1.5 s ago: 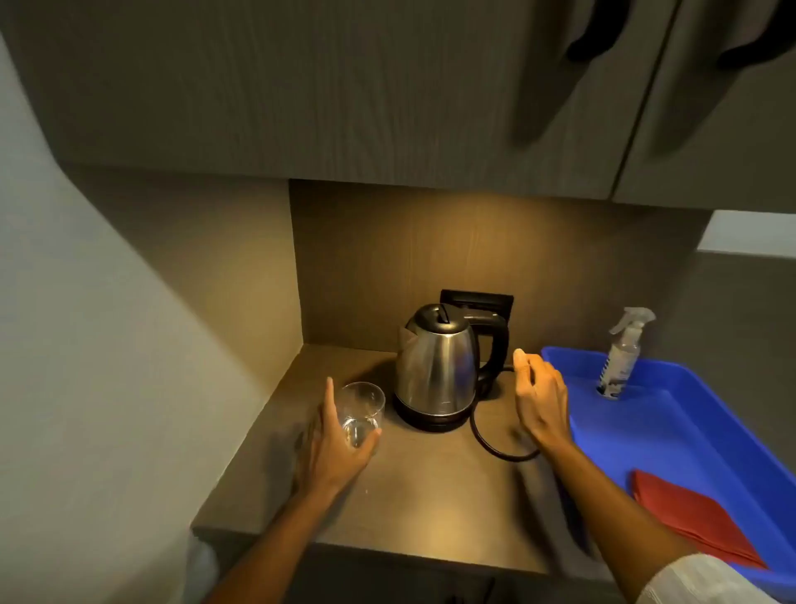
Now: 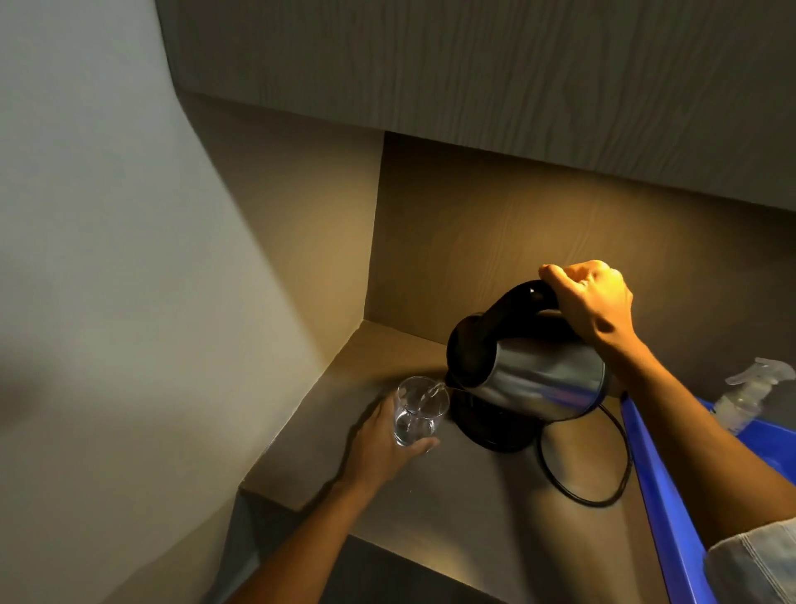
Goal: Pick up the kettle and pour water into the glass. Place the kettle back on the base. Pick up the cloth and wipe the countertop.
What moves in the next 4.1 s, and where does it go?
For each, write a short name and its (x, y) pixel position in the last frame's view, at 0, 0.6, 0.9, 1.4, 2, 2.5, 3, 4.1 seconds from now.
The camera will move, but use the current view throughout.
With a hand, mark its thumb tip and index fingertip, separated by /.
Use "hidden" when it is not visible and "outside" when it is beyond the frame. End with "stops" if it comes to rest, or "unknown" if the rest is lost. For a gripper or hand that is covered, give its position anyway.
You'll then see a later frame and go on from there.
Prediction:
steel electric kettle: (529, 361) (519, 351) (512, 350) (527, 378) (516, 377) stops
red cloth: outside outside outside outside outside outside outside (521, 513)
left hand: (440, 441)/(406, 388) (438, 442)/(404, 390) (438, 444)/(405, 391) (439, 443)/(406, 387) (427, 432)/(397, 380) (454, 424)/(446, 387) (695, 531)/(707, 520) (419, 450)/(400, 415)
right hand: (547, 264)/(562, 306) (507, 253)/(527, 291) (496, 257)/(520, 288) (571, 291)/(579, 332) (613, 356)/(599, 363) (603, 361)/(579, 367) (774, 593)/outside (531, 502)/(534, 473)

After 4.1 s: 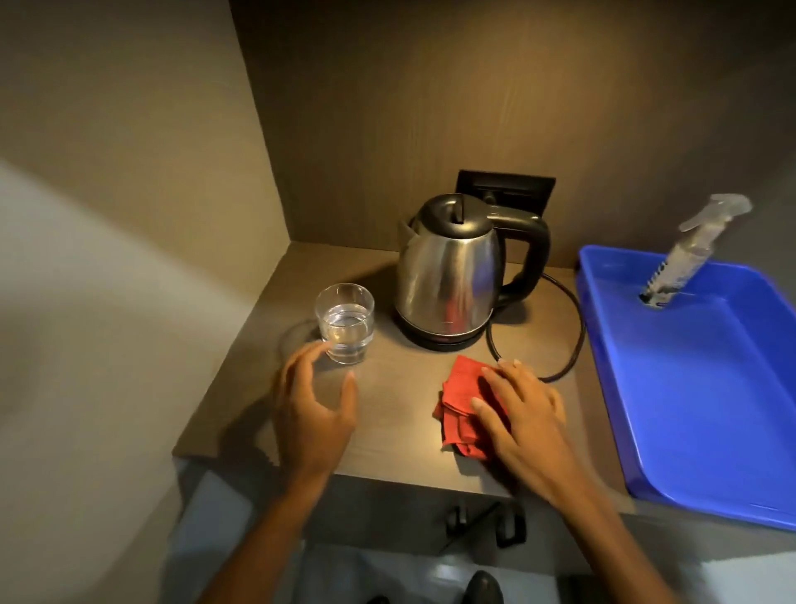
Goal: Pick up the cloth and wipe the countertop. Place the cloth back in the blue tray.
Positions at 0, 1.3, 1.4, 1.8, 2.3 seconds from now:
clear drinking glass: (346, 324) (288, 331) (312, 334) (351, 346) (347, 352)
red cloth: (473, 407) (338, 389) (380, 398) (453, 409) (478, 396)
left hand: (352, 375)/(326, 343) (326, 346)/(263, 308) (347, 353)/(290, 314) (379, 369)/(328, 323) (474, 375)/(427, 314)
right hand: (478, 398)/(483, 366) (340, 404)/(338, 364) (378, 412)/(379, 369) (481, 387)/(510, 387) (522, 378)/(533, 349)

